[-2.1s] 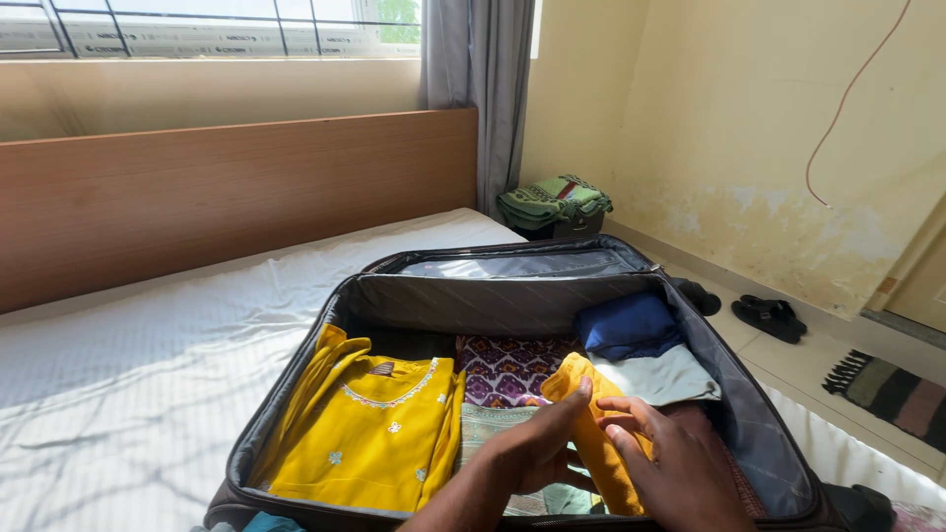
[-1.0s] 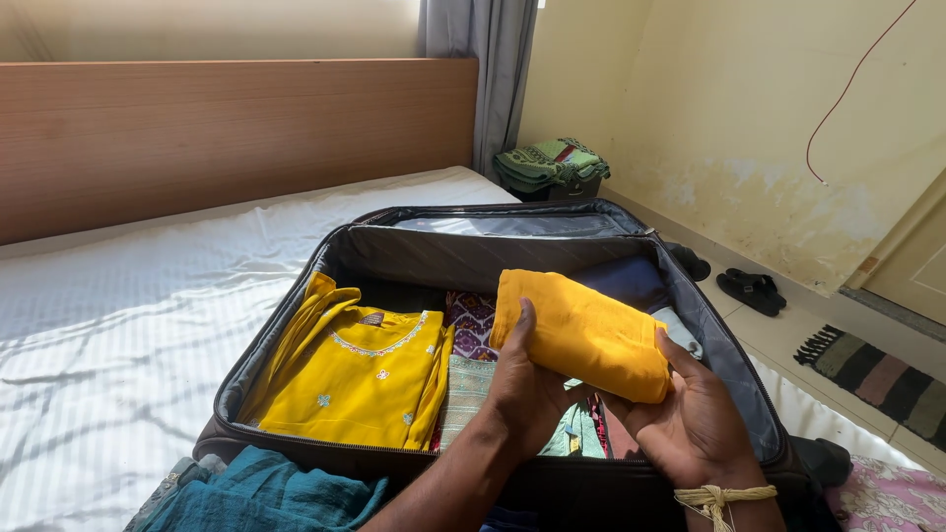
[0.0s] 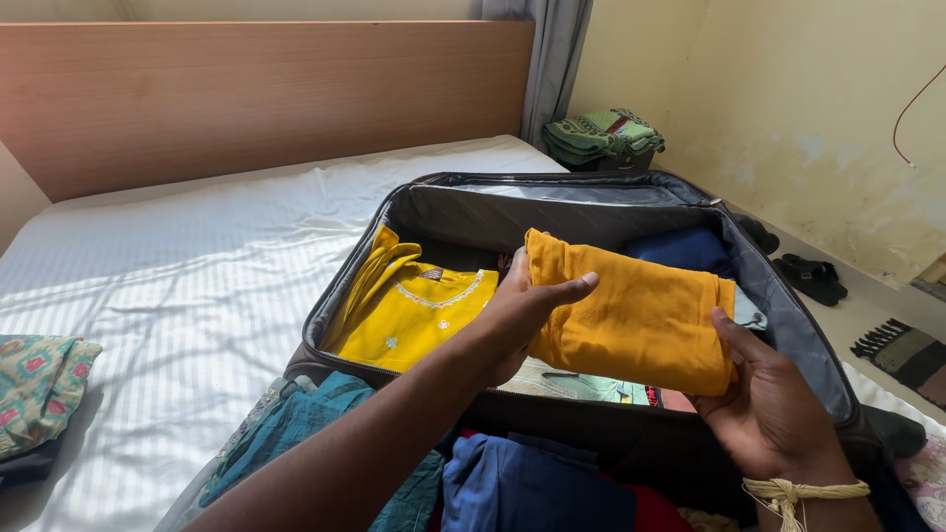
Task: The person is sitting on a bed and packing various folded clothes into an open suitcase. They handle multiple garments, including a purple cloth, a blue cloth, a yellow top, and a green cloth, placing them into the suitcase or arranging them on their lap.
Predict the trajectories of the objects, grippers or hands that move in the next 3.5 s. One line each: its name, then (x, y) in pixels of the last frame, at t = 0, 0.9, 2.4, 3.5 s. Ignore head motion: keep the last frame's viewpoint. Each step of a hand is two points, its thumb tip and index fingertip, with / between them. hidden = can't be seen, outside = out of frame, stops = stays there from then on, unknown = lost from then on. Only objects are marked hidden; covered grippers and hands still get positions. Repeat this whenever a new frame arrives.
folded orange-yellow cloth: (631, 315) outside (536, 523) (537, 508)
left hand: (592, 279)/(566, 254) (520, 499)/(491, 451) outside/(530, 481) outside/(519, 468)
right hand: (728, 312)/(690, 309) (647, 512)/(641, 493) unknown

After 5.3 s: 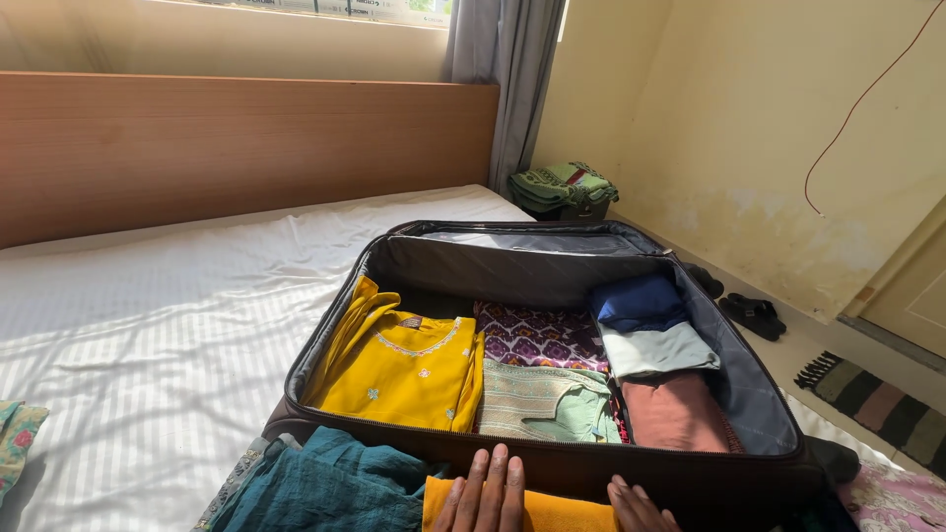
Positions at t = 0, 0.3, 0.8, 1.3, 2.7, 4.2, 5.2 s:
folded dark blue cloth: (639, 303) (639, 303) (639, 303) (639, 303) (639, 303) (642, 347) (666, 362)
left hand: (515, 491)/(512, 461) (587, 460)/(584, 407) (650, 451)/(617, 364) (658, 394)/(653, 354) (615, 314)/(628, 295) (662, 287)/(656, 271) (636, 262)/(635, 280)
right hand: (616, 527)/(613, 480) (621, 477)/(612, 433) (634, 388)/(630, 385) (636, 369)/(641, 357) (632, 359)/(646, 341) (651, 356)/(669, 358) (786, 335)/(710, 303)

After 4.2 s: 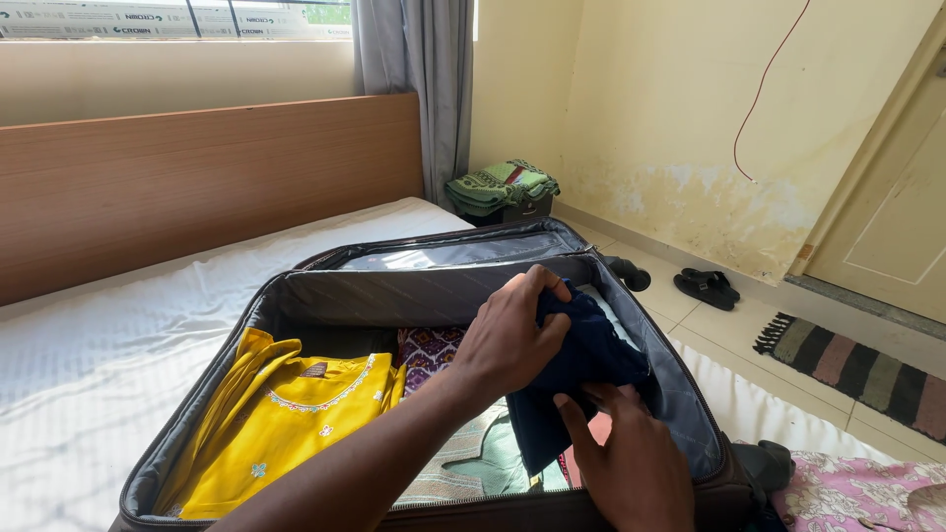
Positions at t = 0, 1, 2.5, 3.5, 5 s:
folded dark blue cloth: (573, 369) (597, 387) (467, 482) outside outside
left hand: (558, 318)/(552, 297) (513, 297)/(524, 313) (345, 510)/(382, 413) outside outside
right hand: (562, 402)/(590, 394) (707, 368)/(616, 334) (515, 473)/(538, 408) outside outside

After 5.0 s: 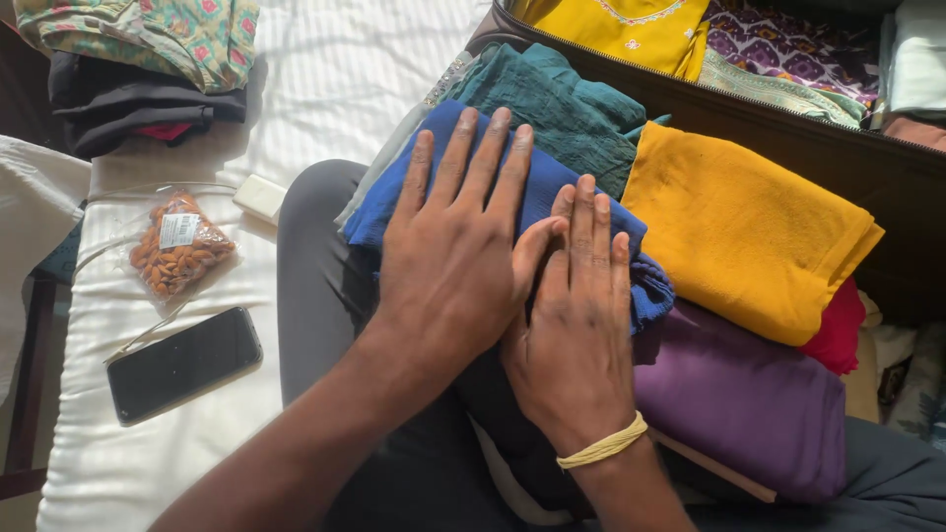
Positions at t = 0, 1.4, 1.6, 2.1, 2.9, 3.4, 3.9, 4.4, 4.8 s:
folded dark blue cloth: (510, 229) (410, 194) (410, 194) (410, 194) (410, 194) hidden hidden hidden hidden
yellow embroidered top: (621, 27) (621, 27) (621, 27) (621, 27) (621, 27) (621, 27) (601, 38) (611, 28) (626, 3)
left hand: (557, 218)/(519, 122) (609, 183)/(555, 73) (673, 142)/(621, 40) (761, 10)/outside outside (614, 59)/(586, 56) (570, 113)/(589, 88) (607, 76)/(591, 62) (637, 16)/outside
right hand: (509, 281)/(565, 194) (551, 240)/(634, 153) (603, 197)/(684, 98) (683, 51)/outside outside (628, 36)/(622, 21) (624, 73)/(620, 52) (646, 31)/(630, 37) (639, 63)/(640, 30)

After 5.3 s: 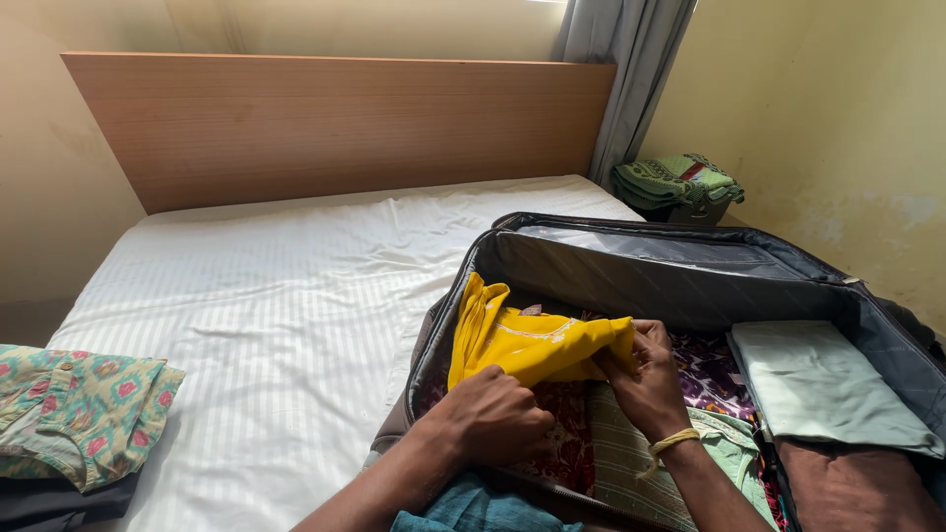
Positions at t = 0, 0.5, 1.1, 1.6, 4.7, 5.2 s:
yellow embroidered top: (532, 343) (540, 338) (542, 297) (613, 331) outside outside
left hand: (545, 429)/(523, 421) (558, 363)/(523, 382) (557, 275)/(508, 295) (593, 313)/(582, 313) outside outside
right hand: (589, 358)/(595, 336) (599, 353)/(619, 353) (580, 363)/(606, 336) (548, 379)/(565, 355) unknown

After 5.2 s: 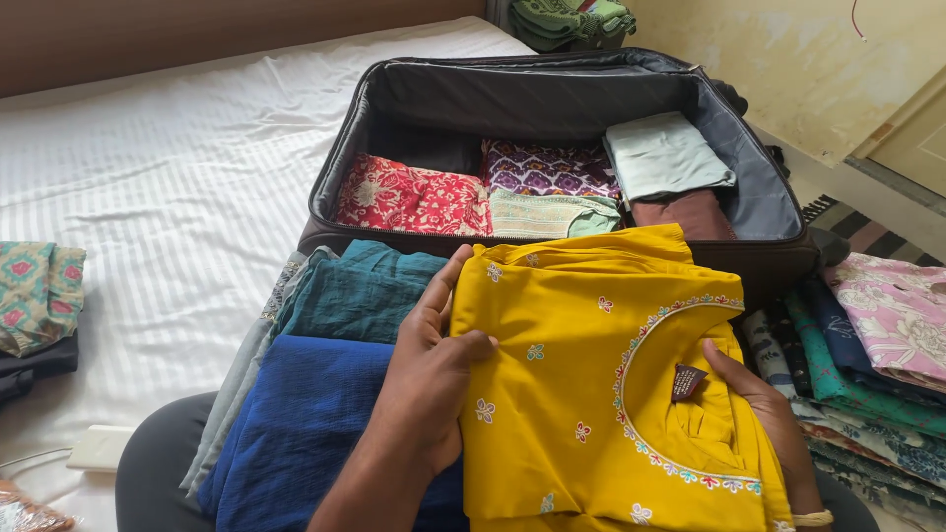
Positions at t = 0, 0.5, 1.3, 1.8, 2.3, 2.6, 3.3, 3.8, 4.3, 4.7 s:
yellow embroidered top: (606, 387) (584, 392) (561, 372) (566, 382) (562, 391) (557, 374) (609, 278) stops
left hand: (491, 343)/(473, 249) (468, 343)/(460, 251) (551, 340)/(522, 265) (567, 348)/(522, 268) (561, 363)/(531, 279) (562, 358)/(500, 264) (614, 275)/(585, 228) (608, 230)/(592, 215) (642, 180)/(645, 163) (635, 179)/(646, 147)
right hand: (718, 344)/(676, 337) (680, 371)/(677, 344) (556, 355)/(577, 292) (581, 355)/(613, 288) (562, 369)/(588, 300) (600, 358)/(638, 293) (626, 281)/(614, 240) (633, 221)/(609, 189) (677, 140)/(664, 146) (672, 146)/(675, 124)

